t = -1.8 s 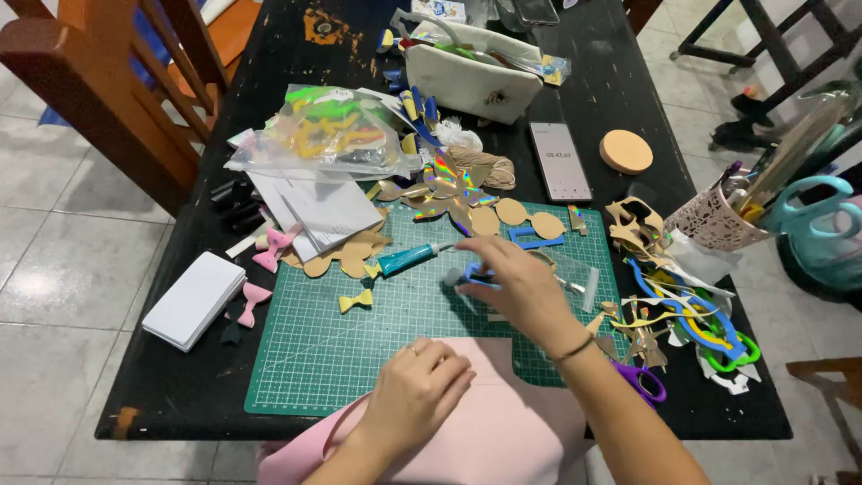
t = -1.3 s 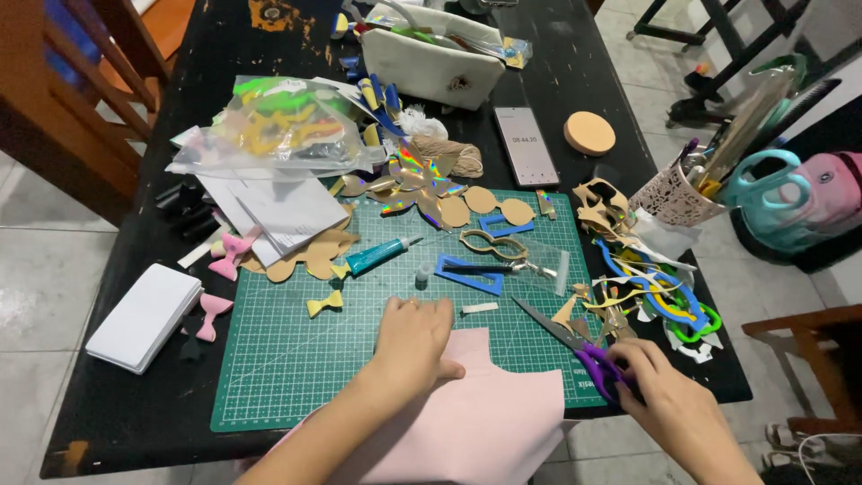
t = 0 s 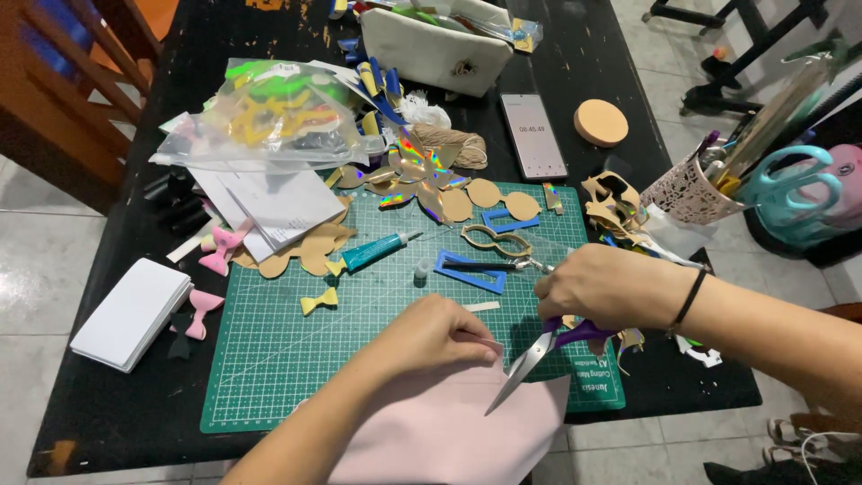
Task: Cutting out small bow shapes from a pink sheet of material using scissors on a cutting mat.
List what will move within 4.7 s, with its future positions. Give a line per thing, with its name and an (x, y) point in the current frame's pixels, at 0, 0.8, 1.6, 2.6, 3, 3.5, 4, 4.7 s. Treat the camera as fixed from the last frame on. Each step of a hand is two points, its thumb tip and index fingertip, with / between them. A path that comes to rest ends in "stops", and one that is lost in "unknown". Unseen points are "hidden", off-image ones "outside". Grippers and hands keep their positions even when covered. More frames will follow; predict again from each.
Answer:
purple-handled scissors: (550, 342) (559, 371) (551, 382) (531, 379) (516, 383) (511, 384) (509, 420) (475, 426)
large pink sheet: (451, 424) (445, 430) (443, 433) (437, 433) (436, 434) (427, 437) (403, 438) (390, 436)
left hand: (494, 359)/(495, 355) (493, 355)/(496, 355) (492, 352)/(491, 353) (492, 349)/(486, 349) (492, 347)/(493, 344) (490, 342)/(475, 349) (490, 337)/(486, 338) (489, 335)/(486, 334)
right hand: (588, 349)/(563, 318) (595, 423)/(582, 370) (579, 436)/(584, 386) (563, 434)/(565, 380) (544, 439)/(556, 382) (529, 441)/(542, 384) (500, 472)/(537, 422) (461, 472)/(490, 436)

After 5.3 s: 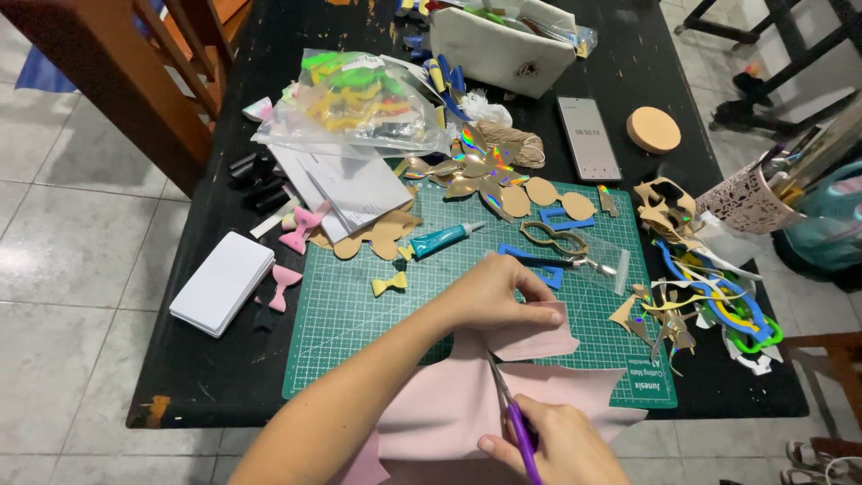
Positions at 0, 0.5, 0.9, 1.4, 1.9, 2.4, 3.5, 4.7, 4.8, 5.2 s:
purple-handled scissors: (513, 410) (505, 404) (502, 395) (542, 415) (638, 317) (677, 316) (576, 442) (605, 360) (603, 357) (542, 421)
large pink sheet: (451, 414) (449, 416) (451, 417) (513, 447) stops
small pink cut-out piece: (533, 337) (535, 335) (536, 328) (551, 316) (540, 372) (578, 286) (513, 412) (522, 341) (521, 340) (519, 322)
left hand: (562, 320)/(552, 322) (564, 317)/(557, 317) (566, 314)/(560, 311) (569, 292)/(566, 290) (571, 371)/(589, 280) (540, 275)/(566, 266) (524, 448)/(534, 444) (539, 381)/(528, 393) (535, 377)/(520, 386) (535, 360)/(531, 358)
right hand: (481, 441)/(520, 439) (469, 429)/(511, 435) (468, 421)/(505, 429) (514, 458)/(565, 447) (586, 336)/(611, 344) (609, 320)/(643, 335) (564, 457)/(578, 462) (549, 371)/(578, 379) (548, 368)/(573, 375) (520, 429)/(524, 455)

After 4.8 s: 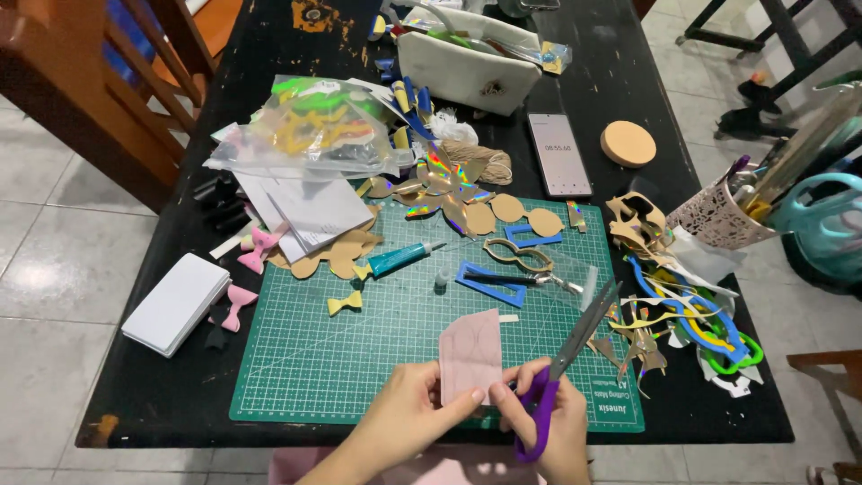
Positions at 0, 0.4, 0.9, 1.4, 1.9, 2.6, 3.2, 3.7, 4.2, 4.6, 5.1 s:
purple-handled scissors: (552, 375) (502, 441) (494, 442) (498, 442) (501, 443) (509, 436) (511, 437) (512, 439) (514, 441) stops
small pink cut-out piece: (470, 357) (464, 339) (463, 344) (468, 345) (470, 346) (472, 353) (474, 356) (479, 357) (477, 359) (481, 362) (484, 367)
left hand: (480, 396)/(467, 404) (478, 378)/(477, 375) (477, 381)/(476, 388) (481, 383)/(474, 392) (484, 384)/(480, 391) (504, 388)/(503, 386) (504, 390)/(503, 395) (506, 392)/(494, 410) (503, 395)/(500, 399) (506, 396)/(501, 407) (505, 400)/(490, 413)
right hand: (497, 386)/(523, 394) (479, 449)/(482, 476) (479, 440)/(479, 474) (466, 477)/(488, 478) (466, 484)/(491, 479) (478, 479)/(495, 479) (479, 481)/(496, 480) (478, 477)/(498, 470) (485, 474)/(505, 484) (477, 482)/(500, 479) (492, 474)/outside

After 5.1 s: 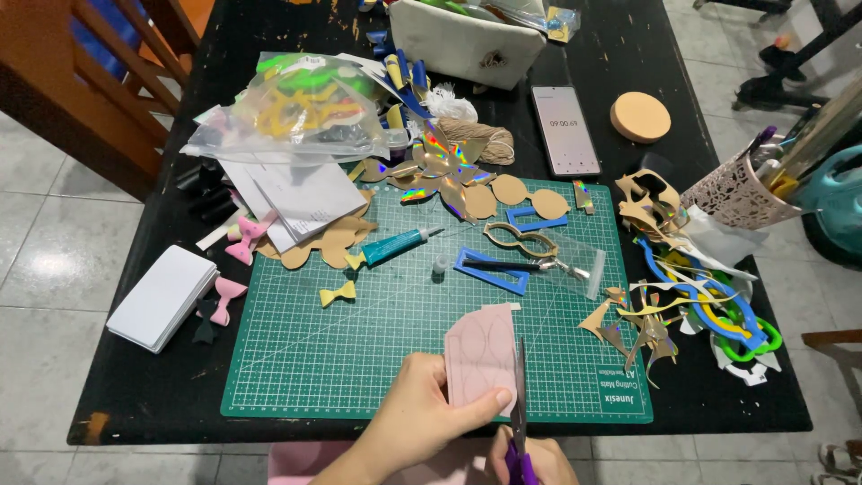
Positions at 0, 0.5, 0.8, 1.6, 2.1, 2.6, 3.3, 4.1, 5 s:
purple-handled scissors: (519, 436) (519, 437) (522, 438) (524, 439) (528, 440) (523, 456) (516, 462) (519, 456) (517, 454)
small pink cut-out piece: (481, 360) (486, 365) (488, 369) (495, 375) (496, 377) (494, 380) (495, 386) (504, 392) (499, 395)
left hand: (504, 395)/(487, 409) (504, 396)/(476, 417) (505, 400)/(473, 420) (503, 402)/(477, 424) (504, 406)/(469, 424) (507, 386)/(488, 405) (507, 391)/(494, 413) (516, 382)/(501, 403) (515, 379)/(506, 393)
right hand: (491, 468)/(512, 484) (486, 473)/(513, 481) (498, 477)/outside (504, 464)/outside (509, 466)/outside (497, 477)/(517, 483) (489, 480)/(506, 476) (497, 469)/(485, 469) (502, 478)/(502, 476)

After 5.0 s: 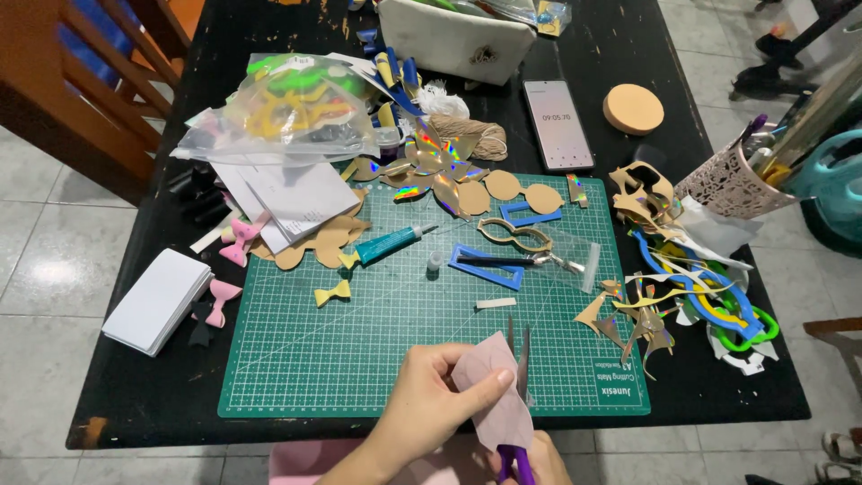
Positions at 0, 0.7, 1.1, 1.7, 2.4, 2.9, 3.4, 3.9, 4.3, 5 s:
purple-handled scissors: (516, 450) (520, 440) (517, 437) (521, 438) (525, 437) (530, 438) (529, 437) (526, 437) (526, 431) (535, 439)
small pink cut-out piece: (494, 391) (487, 397) (483, 402) (480, 409) (479, 411) (484, 415) (494, 416) (497, 417) (481, 388) (470, 393)
left hand: (509, 374)/(501, 388) (505, 387)/(481, 405) (504, 389)/(485, 408) (508, 396)/(498, 410) (504, 397)/(497, 408) (510, 403)/(501, 414) (515, 393)/(514, 399) (518, 392)/(515, 395) (498, 381)/(494, 388) (491, 395)/(457, 402)
right hand: (500, 473)/(502, 472) (486, 473)/(517, 484) (496, 461)/(509, 472) (495, 461)/(513, 475) (500, 470)/(523, 484) (510, 471)/outside (503, 465)/(518, 478) (506, 470)/(506, 472) (499, 479)/(518, 476) (516, 478)/(546, 483)

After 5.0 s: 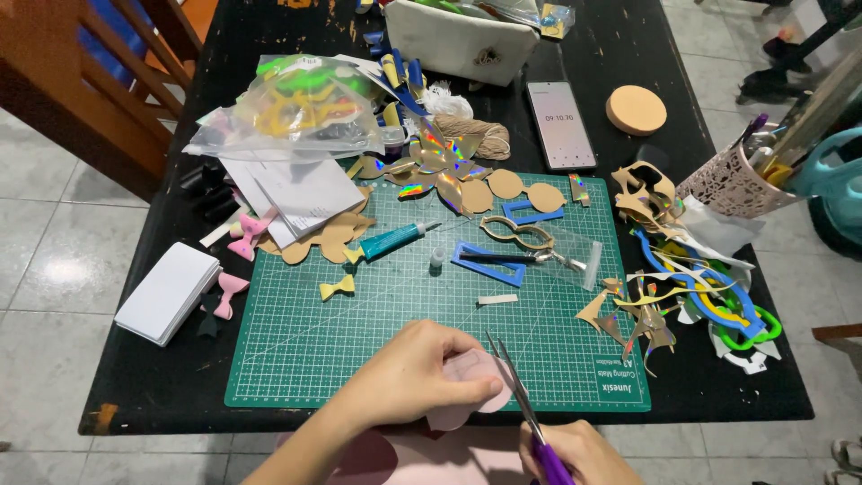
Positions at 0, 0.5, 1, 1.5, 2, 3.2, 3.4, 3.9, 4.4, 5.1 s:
purple-handled scissors: (536, 432) (537, 428) (539, 423) (570, 373) (554, 351) (520, 418) (522, 418) (526, 423) stops
small pink cut-out piece: (471, 384) (474, 385) (481, 381) (490, 382) (479, 351) (521, 307) (527, 312) stops
left hand: (492, 386)/(459, 392) (500, 389)/(474, 395) (507, 385)/(470, 387) (507, 394)/(479, 387) (482, 358)/(478, 318) (509, 355)/(506, 358) (510, 361)/(506, 369) (516, 368)/(511, 373) stops
right hand: (516, 470)/(547, 476) (522, 472)/(541, 473) (529, 473)/(547, 466) (531, 391)/(531, 396) (515, 372)/(516, 380) (504, 480)/(511, 457) (506, 481)/(510, 454) (507, 482)/(518, 462) (516, 480)/(506, 463) (513, 480)/(509, 467)

